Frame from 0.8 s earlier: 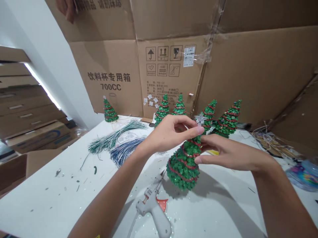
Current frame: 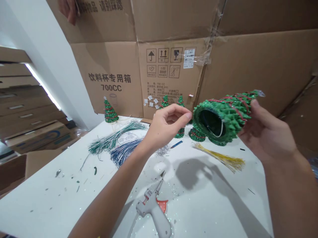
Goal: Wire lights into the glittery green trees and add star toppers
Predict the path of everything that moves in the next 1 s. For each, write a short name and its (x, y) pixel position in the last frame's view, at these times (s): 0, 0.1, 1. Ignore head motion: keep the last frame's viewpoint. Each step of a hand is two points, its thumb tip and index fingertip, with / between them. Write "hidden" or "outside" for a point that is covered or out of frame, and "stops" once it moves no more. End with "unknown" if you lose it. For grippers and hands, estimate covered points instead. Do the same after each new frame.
left hand: (194, 116)/(191, 118) (197, 121)/(195, 120) (207, 127)/(190, 134)

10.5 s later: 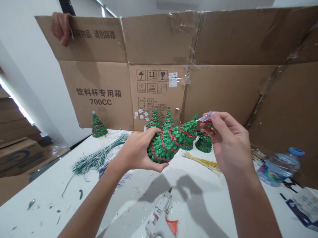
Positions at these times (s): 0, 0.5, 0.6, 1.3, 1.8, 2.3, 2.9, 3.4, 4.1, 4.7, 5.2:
green Christmas tree with red garland: (171, 141) (167, 136) (167, 136) (161, 127) (160, 126) (164, 131) (168, 132) (166, 132) (169, 128) (168, 135) (171, 136)
clear star topper with wire: (206, 118) (206, 118) (206, 119) (206, 122) (206, 125) (207, 130) (207, 130) (205, 129) (217, 119) (209, 118) (215, 120)
left hand: (167, 164)/(162, 137) (162, 152)/(158, 129) (160, 148)/(157, 126) (155, 133)/(146, 114) (150, 131)/(146, 114) (149, 133)/(151, 121) (152, 135)/(157, 123) (151, 134)/(154, 123) (165, 140)/(160, 123) (166, 149)/(160, 125) (167, 149)/(161, 126)
right hand: (211, 114)/(207, 118) (212, 114)/(208, 116) (211, 114)/(208, 116) (212, 118)/(203, 118) (211, 122)/(207, 129) (210, 127)/(208, 135) (207, 127)/(210, 140) (206, 126)/(206, 137) (187, 124)/(186, 127) (204, 129)/(202, 119) (212, 117)/(214, 126)

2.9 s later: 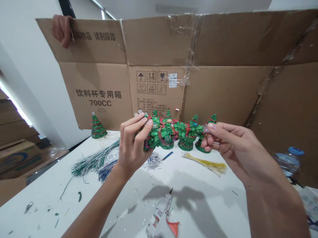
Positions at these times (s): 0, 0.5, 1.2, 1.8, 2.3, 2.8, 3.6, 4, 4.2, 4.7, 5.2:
clear star topper with wire: (207, 129) (205, 128) (216, 118) (209, 116) (215, 118) (212, 120) (209, 121) (209, 121) (210, 121) (212, 120) (213, 119)
left hand: (153, 134)/(157, 121) (151, 134)/(154, 122) (165, 139)/(160, 122) (166, 149)/(161, 124) (167, 149)/(161, 125) (165, 148)/(161, 125) (164, 147)/(162, 125) (164, 148)/(162, 125) stops
right hand: (206, 125)/(210, 139) (206, 124)/(206, 136) (187, 123)/(186, 126) (204, 128)/(202, 118) (212, 116)/(214, 125) (211, 117)/(214, 129) (210, 118)/(213, 128) (211, 119)/(214, 128) (212, 118)/(215, 127) (214, 118)/(217, 127) (215, 116)/(219, 127)

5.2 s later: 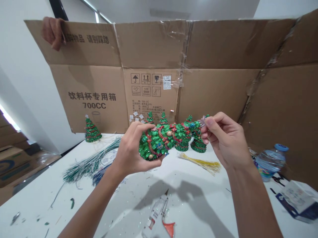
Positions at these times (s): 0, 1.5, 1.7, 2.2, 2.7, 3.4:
right hand: (204, 119)/(209, 128) (204, 118)/(207, 129) (204, 118)/(207, 129) (202, 117)/(205, 128) (203, 116)/(206, 128) (200, 115)/(201, 121)

